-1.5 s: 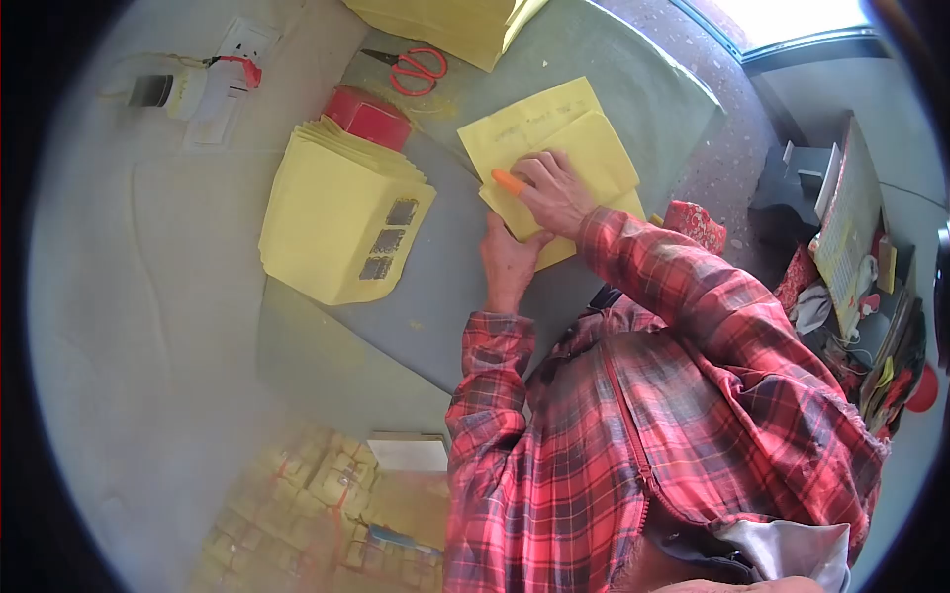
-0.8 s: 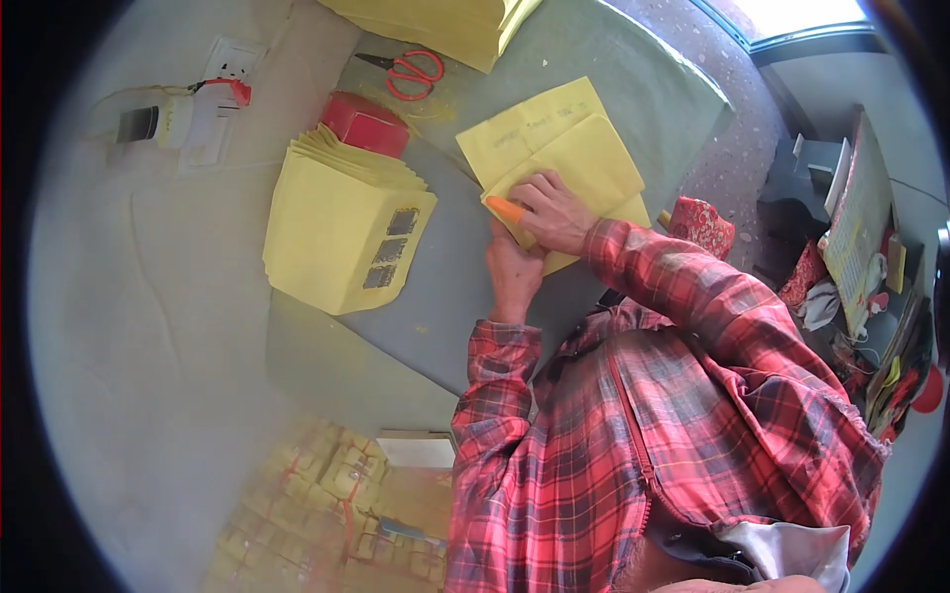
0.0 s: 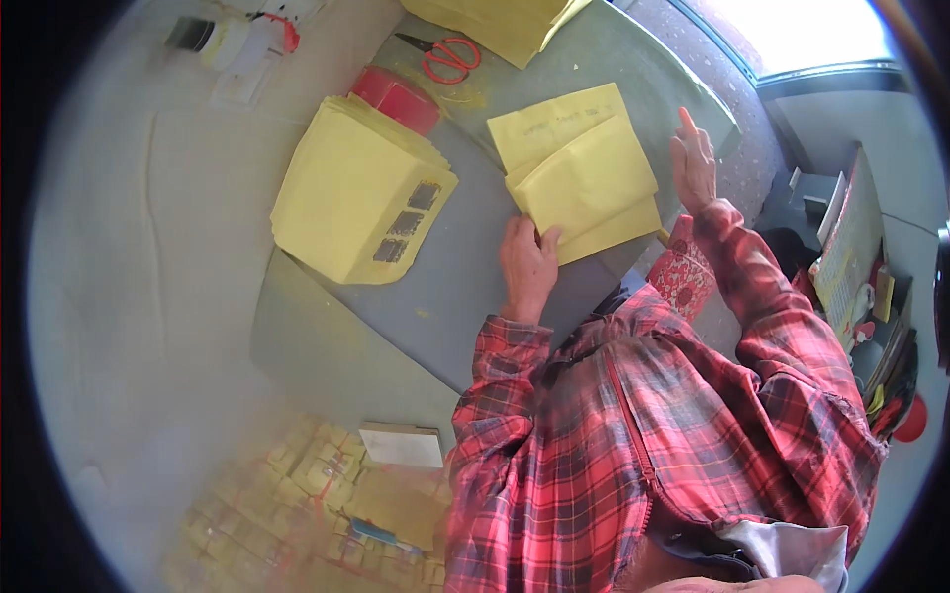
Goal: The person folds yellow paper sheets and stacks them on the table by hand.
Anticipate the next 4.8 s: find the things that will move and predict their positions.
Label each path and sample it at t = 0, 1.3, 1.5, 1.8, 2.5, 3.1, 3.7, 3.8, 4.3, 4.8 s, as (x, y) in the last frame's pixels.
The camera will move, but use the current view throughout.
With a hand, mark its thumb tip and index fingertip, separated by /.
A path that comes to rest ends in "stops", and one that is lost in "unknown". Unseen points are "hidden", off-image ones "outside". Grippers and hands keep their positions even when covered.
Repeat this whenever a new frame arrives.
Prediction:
yellow paper sheet: (585, 181) (354, 193) stops
yellow paper sheet: hidden (571, 171) (571, 171) (571, 171) (573, 171) (576, 188) (574, 181) (572, 180) (570, 177) (594, 162)
left hand: (553, 237)/(538, 229) outside outside outside (545, 243)/(546, 219) (563, 233)/(558, 226) (558, 216)/(544, 221) (556, 214)/(541, 221) stops
right hand: (671, 140)/(677, 117) (634, 245)/(617, 224) (634, 243)/(619, 223) (636, 244)/(621, 226) (664, 227)/(650, 218) (611, 152)/(595, 160) (622, 146)/(626, 137) (619, 142)/(625, 137) (617, 137)/(625, 129) (545, 188)/(528, 166)

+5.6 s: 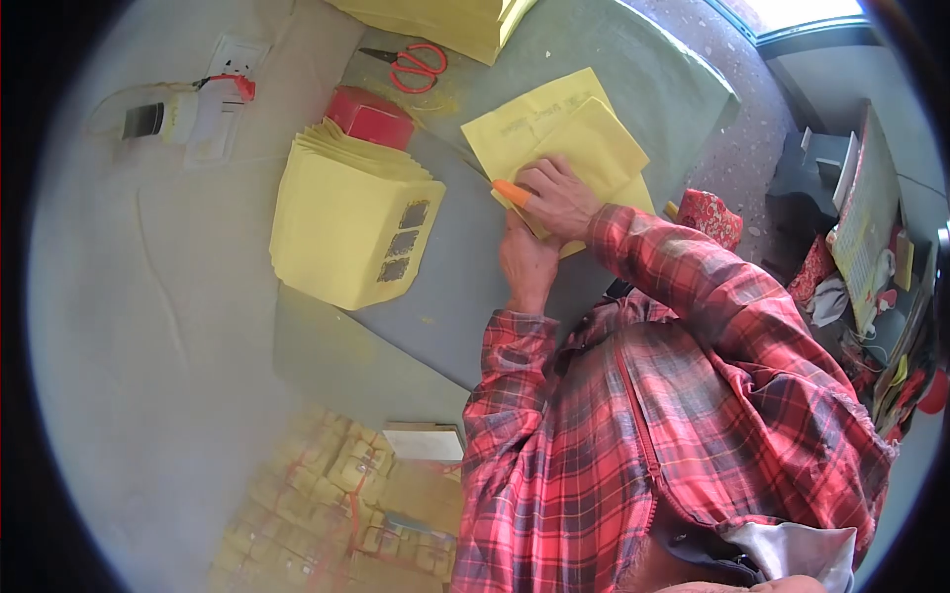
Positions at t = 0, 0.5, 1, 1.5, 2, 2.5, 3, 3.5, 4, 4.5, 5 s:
yellow paper sheet: (576, 160) (567, 172) (450, 203) (343, 224) stops
yellow paper sheet: hidden hidden (554, 184) (554, 184) (554, 184) (560, 166) (579, 197) (575, 180) (563, 173) stops
left hand: (566, 233)/(526, 219) (558, 232)/(533, 222) (437, 300)/(432, 296) (327, 320)/(333, 317) (505, 275)/(498, 267) (540, 273)/(530, 242) (563, 257)/(558, 245) (545, 232)/(538, 223) (538, 211)/(523, 209) (530, 204)/(517, 205) (531, 200)/(517, 209)
right hand: (527, 201)/(501, 185) (613, 126)/(605, 106) (530, 174)/(516, 147) (503, 204)/(465, 180) (626, 234)/(610, 215) (635, 226)/(622, 213) (651, 230)/(630, 210) (615, 132)/(598, 142) (612, 132)/(614, 120) (611, 123)/(624, 134) (610, 125)/(611, 112)

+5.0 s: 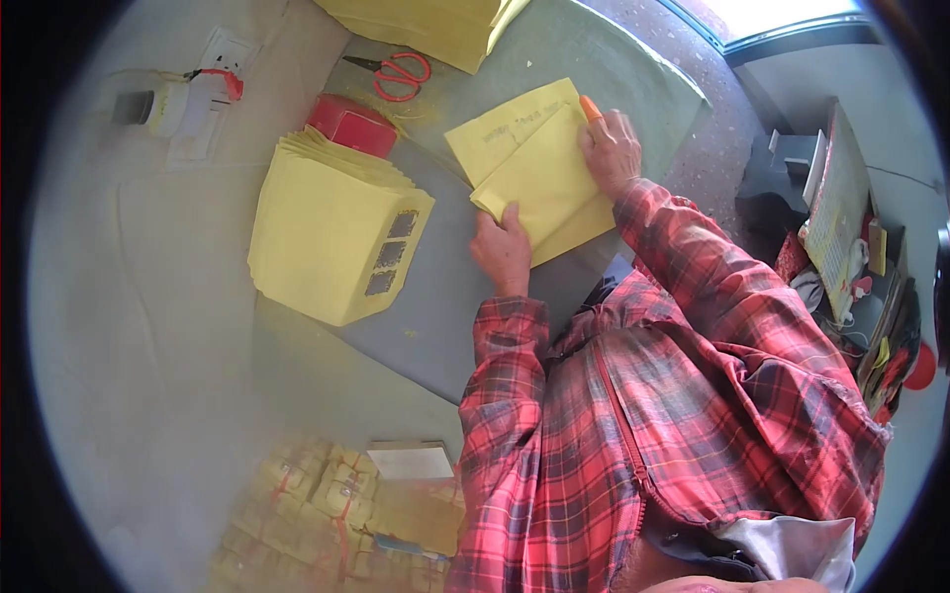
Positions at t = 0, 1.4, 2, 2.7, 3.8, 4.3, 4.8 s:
yellow paper sheet: (539, 176) (557, 173) (543, 179) (365, 252) (330, 238) stops
yellow paper sheet: hidden hidden hidden (540, 173) (540, 173) (540, 173) (554, 189)
left hand: (513, 207)/(499, 217) (534, 242)/(502, 217) (532, 243)/(509, 227) (354, 338)/(359, 332) (506, 283)/(499, 275) (520, 285)/(511, 262) (526, 255)/(530, 238)
right hand: (589, 132)/(589, 119) (505, 213)/(480, 196) (590, 135)/(582, 116) (433, 210)/(404, 185) (607, 237)/(593, 219) (610, 229)/(596, 213) (637, 224)/(610, 208)

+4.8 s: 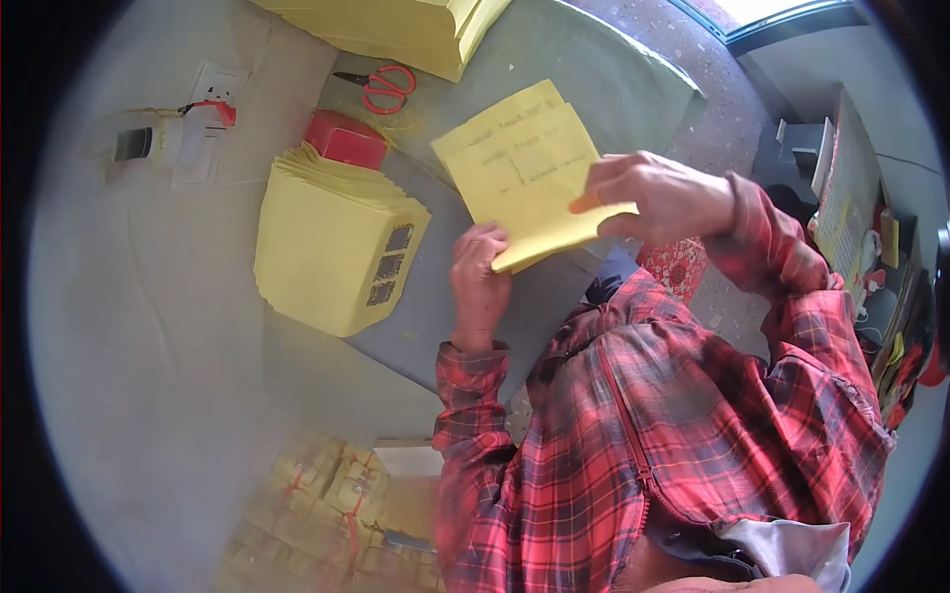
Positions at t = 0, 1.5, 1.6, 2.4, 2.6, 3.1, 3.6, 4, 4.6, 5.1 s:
yellow paper sheet: (531, 193) (529, 177) (528, 177) (542, 172) (542, 174) (545, 177) (539, 176) (536, 179) (378, 247) (326, 249)
left hand: (508, 259)/(510, 243) (505, 220)/(495, 226) (506, 220)/(495, 227) (526, 235)/(499, 236) (528, 239)/(496, 237) (525, 238)/(495, 229) (523, 243)/(494, 223) (523, 242)/(506, 241) (371, 331)/(371, 328) (324, 344)/(330, 347)
right hand: (607, 226)/(580, 210) (575, 139)/(575, 128) (575, 138)/(575, 128) (507, 199)/(483, 184) (515, 195)/(493, 180) (492, 217)/(469, 200) (511, 196)/(490, 179) (586, 126)/(579, 110) (450, 199)/(425, 175) (577, 223)/(550, 199)

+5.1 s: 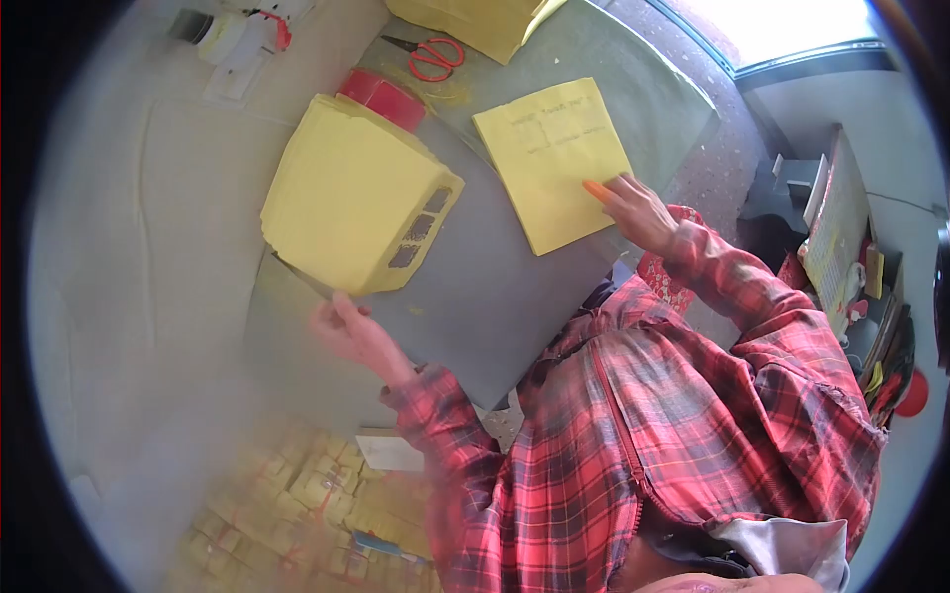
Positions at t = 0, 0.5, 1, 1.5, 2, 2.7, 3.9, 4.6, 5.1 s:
yellow paper sheet: (555, 163) (555, 163) (563, 153) (583, 153) (574, 169) (561, 164) (577, 155) stops
left hand: (335, 297)/(338, 302) (504, 251)/(500, 247) (529, 241)/(522, 210) (564, 225)/(558, 219) (549, 210)/(535, 208) (532, 189)/(517, 203) (534, 193)/(512, 201) (553, 216)/(519, 207) (549, 217)/(519, 199)
right hand: (606, 208)/(586, 181) (623, 222)/(609, 204) (633, 208)/(619, 190) (662, 184)/(629, 172) (613, 117)/(591, 129) (608, 134)/(614, 128) (539, 162)/(525, 137) (528, 186)/(507, 163) (553, 170)/(536, 149)

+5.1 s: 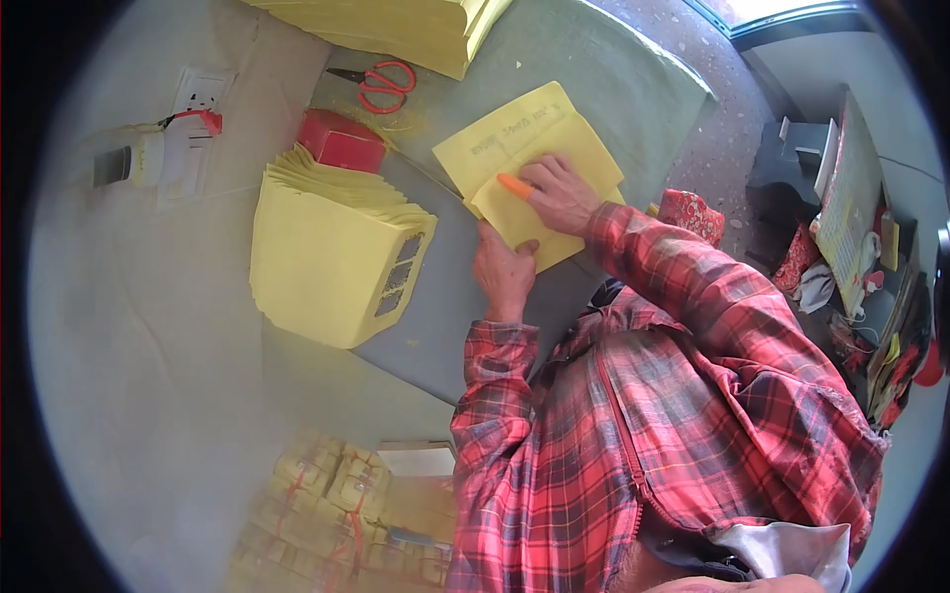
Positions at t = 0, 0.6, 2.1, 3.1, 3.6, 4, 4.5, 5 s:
yellow paper sheet: (549, 178) (544, 195) (326, 270) stops
yellow paper sheet: hidden (496, 165) (529, 182) (529, 179) (532, 177) (535, 181) (530, 170) (523, 172)
left hand: (528, 244)/(496, 229) (520, 272)/(507, 263) (507, 253)/(487, 239) (504, 251)/(492, 243) (504, 282)/(484, 249) (519, 238)/(504, 234) (507, 218)/(495, 231) (504, 212)/(491, 229)
right hand: (526, 196)/(504, 178) (617, 146)/(610, 123) (607, 240)/(588, 222) (608, 238)/(594, 223) (618, 212)/(606, 206) (616, 167)/(606, 157) (578, 130)/(577, 102) (579, 129)/(579, 108)

